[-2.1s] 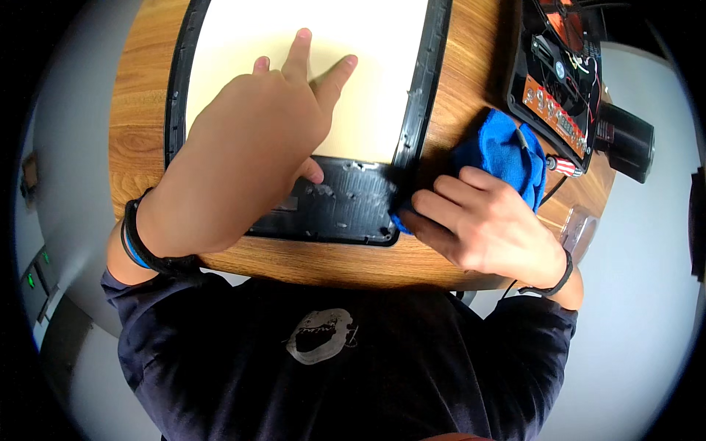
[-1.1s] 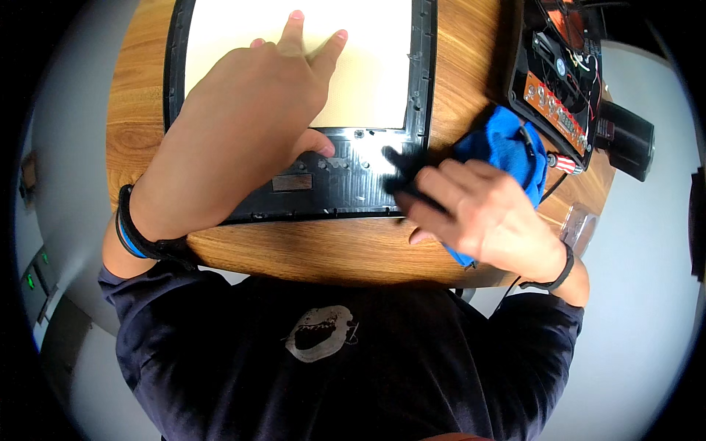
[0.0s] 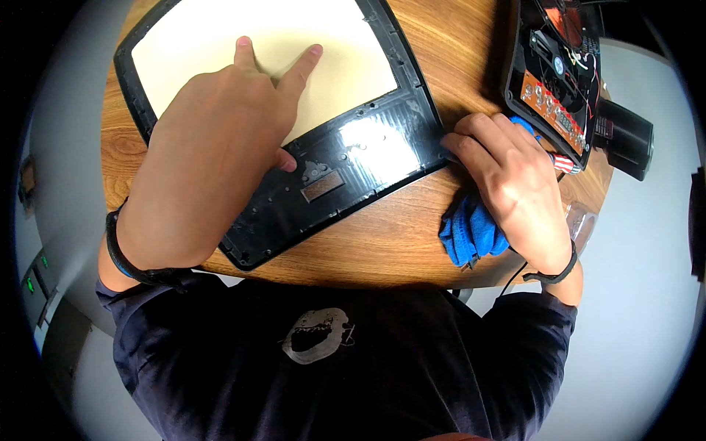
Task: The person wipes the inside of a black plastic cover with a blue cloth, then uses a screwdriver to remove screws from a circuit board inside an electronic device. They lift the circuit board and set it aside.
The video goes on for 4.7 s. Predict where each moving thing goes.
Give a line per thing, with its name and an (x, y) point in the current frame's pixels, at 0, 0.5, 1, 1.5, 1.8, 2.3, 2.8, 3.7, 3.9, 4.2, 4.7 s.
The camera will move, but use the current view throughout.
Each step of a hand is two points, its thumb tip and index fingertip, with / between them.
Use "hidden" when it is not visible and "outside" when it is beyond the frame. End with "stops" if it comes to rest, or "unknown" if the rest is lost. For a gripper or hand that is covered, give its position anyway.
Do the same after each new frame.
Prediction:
black plastic cover with cream panel: (274, 96) (273, 98) (274, 100) (275, 99) (280, 109) stops
blue cloth: (483, 205) (484, 197) (481, 203) (480, 202) (479, 202) (478, 195) (485, 182) (476, 195) stops
left hand: (261, 152)/(312, 49) (263, 155)/(309, 50) (263, 152)/(312, 47) (270, 156)/(309, 50) (259, 187)/(299, 87) (249, 151)/(330, 77) (247, 158)/(331, 88) (246, 163)/(328, 87) (248, 161)/(331, 85) (247, 158)/(329, 86) (246, 153)/(330, 86)
right hand: (470, 166)/(461, 143) (461, 188)/(457, 171) (467, 188)/(458, 166) (467, 176)/(457, 156) (482, 159)/(477, 142) (466, 143)/(460, 111) (441, 156)/(418, 103) (465, 153)/(426, 100) (456, 179)/(431, 139) (480, 163)/(447, 111) (478, 149)/(445, 104)

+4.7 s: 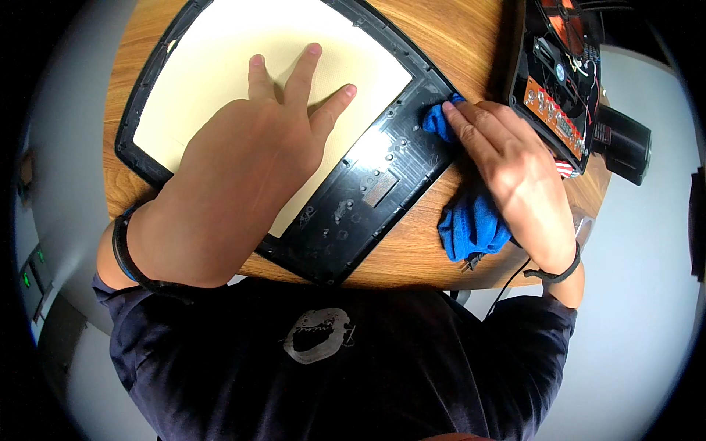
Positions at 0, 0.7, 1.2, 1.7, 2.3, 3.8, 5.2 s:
black plastic cover with cream panel: (289, 109) (289, 107) (289, 107) (289, 106) (294, 91) (300, 92) (300, 93)
blue cloth: (482, 198) (487, 177) (485, 193) (486, 194) (481, 176) (472, 167) (478, 191)
left hand: (250, 150)/(337, 86) (252, 158)/(337, 81) (251, 159)/(338, 87) (252, 156)/(339, 84) (253, 141)/(342, 62) (270, 164)/(323, 52) (270, 168)/(324, 57)
right hand: (481, 152)/(450, 107) (418, 221)/(373, 197) (469, 188)/(443, 145) (463, 193)/(446, 170) (462, 195)/(454, 152) (438, 160)/(402, 116) (481, 162)/(463, 136)

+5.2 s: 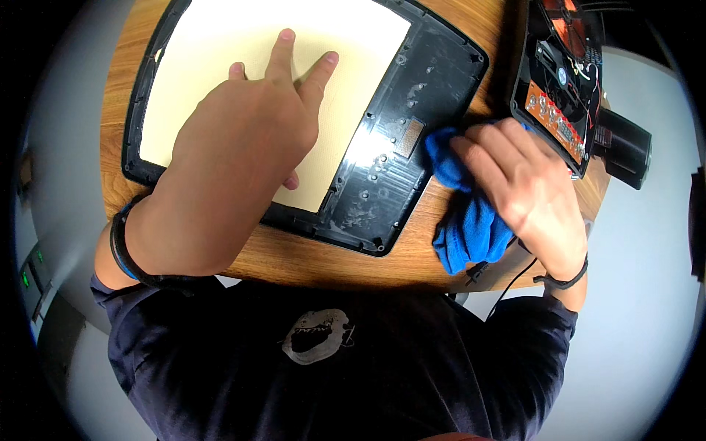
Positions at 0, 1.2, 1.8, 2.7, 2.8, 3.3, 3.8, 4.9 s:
black plastic cover with cream panel: (297, 97) (292, 109) (295, 109) (302, 102) (308, 93) (317, 75) stops
left hand: (266, 172)/(321, 60) (252, 164)/(313, 69) (249, 166)/(311, 72) (257, 154)/(325, 62) (269, 147)/(330, 55) (294, 126)/(326, 38) (293, 121)/(328, 31) (296, 126)/(330, 28)
right hand: (480, 168)/(462, 142) (500, 141)/(479, 114) (483, 131)/(480, 116) (470, 200)/(446, 177) (466, 197)/(443, 178) (489, 145)/(466, 121) (478, 174)/(450, 158) (453, 178)/(430, 144)

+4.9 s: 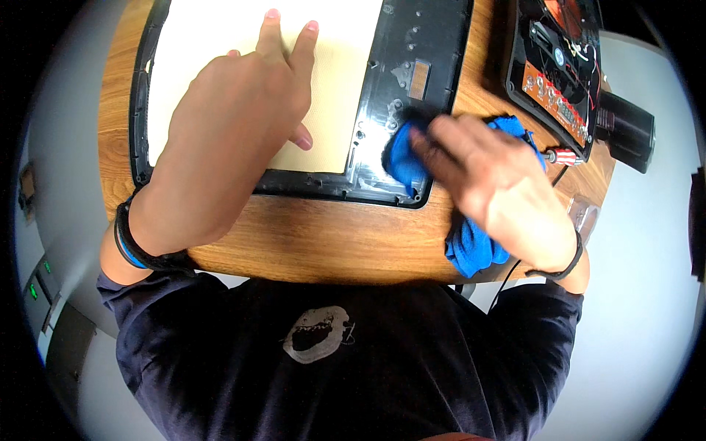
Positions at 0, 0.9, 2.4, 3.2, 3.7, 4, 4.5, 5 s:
black plastic cover with cream panel: (298, 68) (299, 64) (277, 81) (285, 67) (286, 71) (284, 74) (282, 71) (292, 61)
blue cloth: (477, 190) (478, 186) (468, 156) (484, 202) stops
left hand: (283, 126)/(307, 23) (281, 124)/(305, 25) (231, 141)/(269, 62) (261, 105)/(285, 21) (272, 114)/(289, 32) (284, 112)/(304, 25) (282, 103)/(334, 14) (274, 159)/(338, 65)
right hand: (447, 169)/(421, 135) (461, 119)/(412, 64) (394, 233)/(347, 207) (474, 179)/(453, 171) (447, 197)/(446, 182) (455, 175)/(449, 158) (449, 161)/(441, 154) (475, 132)/(455, 124)

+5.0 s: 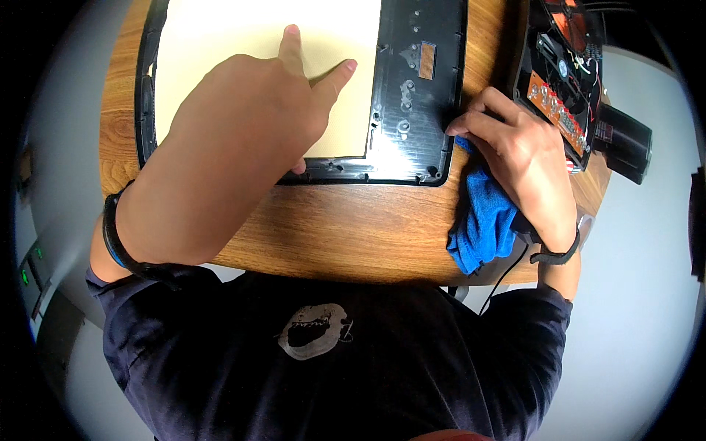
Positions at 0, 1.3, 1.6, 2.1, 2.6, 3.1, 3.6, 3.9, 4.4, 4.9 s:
left hand: (277, 153)/(347, 63) (272, 145)/(340, 60) (269, 145)/(335, 61) (275, 145)/(347, 58) (275, 145)/(347, 58) (268, 142)/(336, 59) (276, 140)/(343, 54) (272, 137)/(335, 58) (280, 131)/(338, 58) (272, 138)/(330, 63)
right hand: (478, 137)/(459, 128) (458, 187)/(456, 160) (456, 195)/(455, 176) (442, 214)/(442, 188) (452, 200)/(446, 183) (471, 192)/(465, 173) (474, 189)/(464, 171) (446, 222)/(433, 201) (426, 195)/(401, 177) (403, 207)/(387, 180)

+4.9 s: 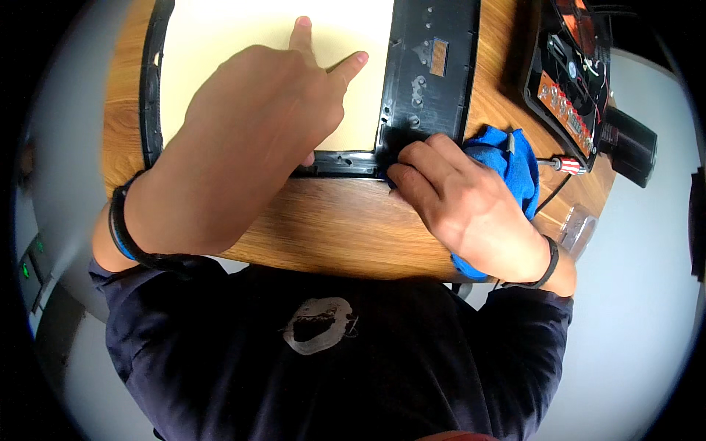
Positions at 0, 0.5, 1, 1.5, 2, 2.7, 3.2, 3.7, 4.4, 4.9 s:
black plastic cover with cream panel: (311, 53) (314, 78) (315, 104) (288, 86) (285, 81) (283, 79) (286, 79) (285, 80) (284, 79) (280, 83)
blue cloth: (496, 187) (503, 205) (502, 213) (500, 219) (490, 211) (482, 192) (482, 189) (480, 190) (478, 187) (480, 177)
left hand: (286, 130)/(347, 57) (273, 149)/(327, 89) (252, 178)/(377, 136) (239, 133)/(343, 60) (256, 138)/(346, 58) (262, 137)/(347, 58) (264, 132)/(349, 57) (268, 137)/(352, 57) (267, 133)/(353, 55) (260, 136)/(349, 56)
right hand: (416, 202)/(401, 174) (468, 178)/(460, 160) (487, 188)/(475, 165) (484, 195)/(467, 166) (459, 152)/(443, 126) (467, 131)/(437, 99) (474, 131)/(451, 107) (464, 134)/(438, 116) (452, 162)/(424, 136) (426, 194)/(397, 168)

